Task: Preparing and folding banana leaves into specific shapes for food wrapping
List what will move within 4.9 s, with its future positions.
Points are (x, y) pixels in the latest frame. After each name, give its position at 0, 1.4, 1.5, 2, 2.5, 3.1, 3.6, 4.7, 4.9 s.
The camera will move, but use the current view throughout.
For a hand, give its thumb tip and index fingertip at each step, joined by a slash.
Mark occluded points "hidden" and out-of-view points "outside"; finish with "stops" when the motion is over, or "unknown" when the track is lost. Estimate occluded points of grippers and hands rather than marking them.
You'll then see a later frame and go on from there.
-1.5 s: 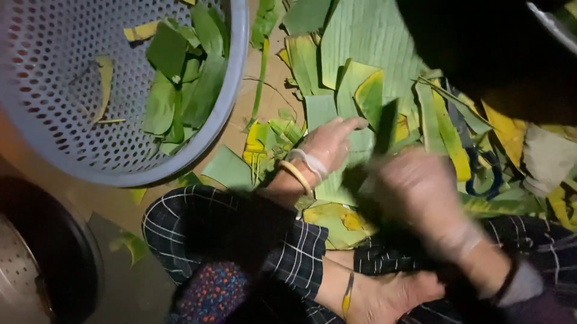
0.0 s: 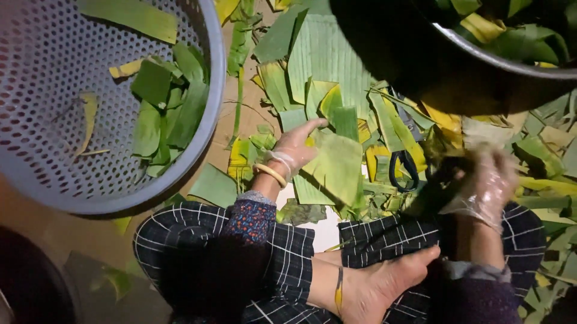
layered banana leaf packet: (326, 157) (322, 147) (321, 146) (316, 142) (310, 145) (319, 137) (319, 139) (315, 126) (317, 121)
narrow green leaf scrap: (147, 129) (147, 129) (147, 129) (135, 132) (122, 135) (299, 141) (298, 148) hidden hidden
left hand: (313, 151)/(330, 122) (316, 141)/(310, 106) (317, 136)/(308, 108) (158, 91)/(163, 83) (129, 140)/(116, 118) (303, 159)/(291, 150) (196, 109)/(172, 94) (316, 148)/(320, 146) (319, 148)/(319, 147)
right hand: (464, 148)/(483, 141) (336, 174)/(325, 167) (328, 167)/(317, 149) (317, 175)/(313, 149) (322, 169)/(311, 150) (309, 157)/(316, 149) (307, 158)/(316, 149) (329, 154)/(319, 132) (334, 145)/(327, 116)

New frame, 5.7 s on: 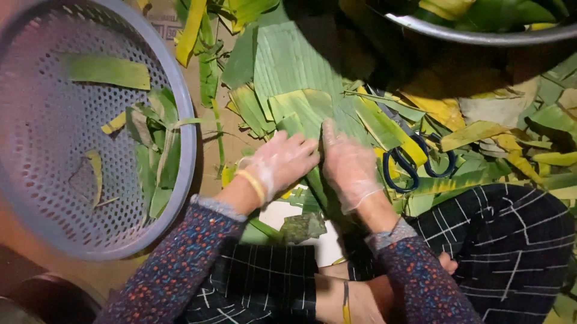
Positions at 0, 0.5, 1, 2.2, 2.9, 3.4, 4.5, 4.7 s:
layered banana leaf packet: (305, 131) (310, 140) (299, 140) (250, 165) (276, 164) (320, 147) (315, 183) (311, 186)
left hand: (302, 158)/(309, 158) (307, 152)/(305, 154) (313, 148)/(300, 129) (269, 143)/(268, 149) (301, 158)/(310, 156) (324, 173)/(311, 153) (300, 154)/(312, 141) (288, 138)/(302, 135)
right hand: (335, 159)/(331, 121) (318, 172)/(328, 154) (317, 171)/(332, 149) (313, 198)/(306, 178) (331, 194)/(328, 168) (350, 172)/(339, 159) (308, 194)/(313, 168) (322, 197)/(317, 167)

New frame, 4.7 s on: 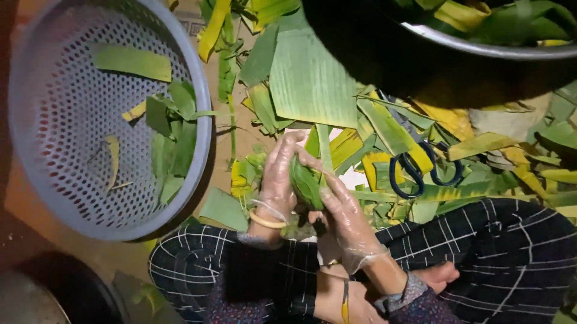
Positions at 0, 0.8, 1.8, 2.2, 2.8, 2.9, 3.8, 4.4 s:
layered banana leaf packet: (307, 184) (299, 180) (406, 161) (406, 156) outside outside (392, 286) (444, 275)
dried beige and yellow leaf: (487, 122) (487, 122) (487, 122) (487, 122) (487, 122) (487, 122) (473, 141) (469, 151)
pale yellow leaf strip: (480, 146) (480, 146) (480, 146) (480, 146) (475, 134) (483, 117) hidden hidden
left hand: (286, 137)/(300, 135) (268, 134)/(296, 123) (287, 164)/(268, 136) (356, 205)/(381, 174) (459, 141)/(454, 128) (449, 134)/(445, 124) (416, 161)/(429, 127) (396, 144)/(403, 133)
right hand: (316, 194)/(313, 167) (311, 195)/(308, 169) (428, 170)/(410, 151) (433, 166)/(427, 140) outside outside (427, 302)/(360, 272) (478, 268)/(433, 233)

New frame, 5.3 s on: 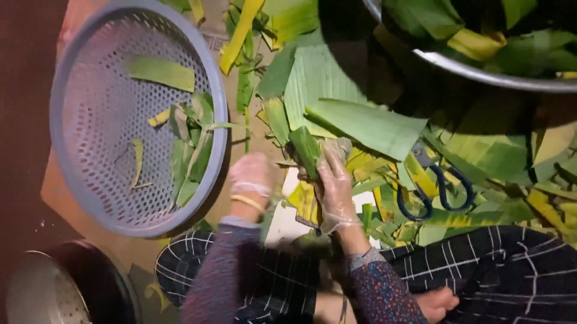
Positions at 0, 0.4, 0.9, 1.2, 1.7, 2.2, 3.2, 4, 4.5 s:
layered banana leaf packet: (307, 152) (300, 159) (293, 175) (280, 178) (294, 181) (327, 193) (334, 193) (337, 192) (367, 173)
left hand: (275, 165)/(268, 168) (185, 85)/(176, 87) (276, 194)/(275, 190) (289, 195)/(290, 192) (279, 185)/(292, 168) (320, 195)/(310, 162) (329, 185)/(335, 164) (327, 177)/(335, 165) (352, 152)/(355, 142)
right hand: (319, 161)/(326, 146) (318, 164)/(315, 147) (314, 174)/(300, 165) (297, 185)/(293, 166) (295, 175)/(304, 178) (345, 199)/(341, 196) (345, 194)/(338, 189) (344, 208)/(347, 214) (379, 175)/(375, 138)

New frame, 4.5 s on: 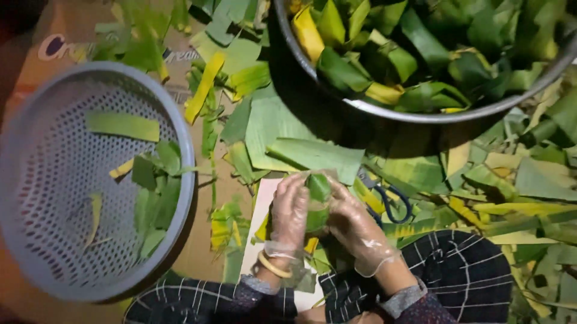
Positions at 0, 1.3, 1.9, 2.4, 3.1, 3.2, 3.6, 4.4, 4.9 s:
large square ribbed banana leaf: (278, 124) (287, 202) (277, 202) (290, 215) (296, 212) (290, 210) (298, 207) stops
long pale green banana leaf piece: (317, 157) (345, 128) (267, 166) (274, 178) (275, 174) (274, 168) (267, 171) (267, 171) (267, 165)
gray-green tapered leaf piece: (236, 121) (236, 121) (236, 121) (234, 123) (276, 154) (283, 148) (291, 160) (291, 160) (283, 156)
narrow green leaf scrap: (144, 209) (144, 209) (144, 209) (144, 209) (144, 209) (144, 209) (139, 207) (308, 196) (276, 182)
left hand: (302, 185)/(304, 177) (269, 231)/(259, 213) (268, 194)/(249, 177) (274, 204)/(265, 196) (278, 200)/(261, 193) (285, 197)/(268, 190) (129, 178)/(134, 175) (259, 211)/(264, 194) (259, 197)/(259, 197)
right hand: (326, 202)/(320, 173) (362, 151)/(366, 139) (280, 177)/(283, 165) (248, 104)/(248, 102) (286, 177)/(285, 151) (286, 191)/(277, 169) (294, 199)/(298, 176) (286, 225)/(293, 196) (266, 194)/(286, 182)

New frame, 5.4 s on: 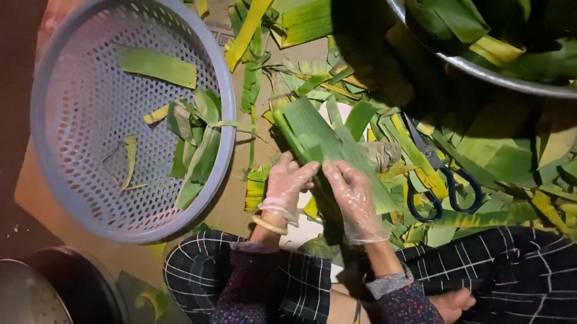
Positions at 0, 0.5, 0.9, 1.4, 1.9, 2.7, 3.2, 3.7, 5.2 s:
large square ribbed banana leaf: (329, 162) (298, 176) (294, 161) (291, 156) (175, 99) (286, 177) (315, 196) (311, 194) (283, 164)
rectangular yellow-green leaf strip: (158, 67) (158, 67) (158, 67) (158, 67) (167, 67) (322, 92) (348, 175) (327, 169) hidden
left hand: (315, 166)/(303, 152) (305, 178)/(311, 170) (316, 186)/(308, 161) (300, 157)/(299, 151) (162, 83)/(164, 91) (290, 180)/(295, 160) (344, 198)/(332, 171) (322, 180)/(317, 181) (320, 166)/(313, 157)
right hand: (317, 164)/(315, 168) (325, 196)/(326, 191) (303, 200)/(317, 178) (296, 200)/(299, 171) (296, 203)/(292, 184) (304, 140)/(301, 122) (348, 181)/(347, 161) (334, 198)/(348, 162) (339, 222)/(339, 199)

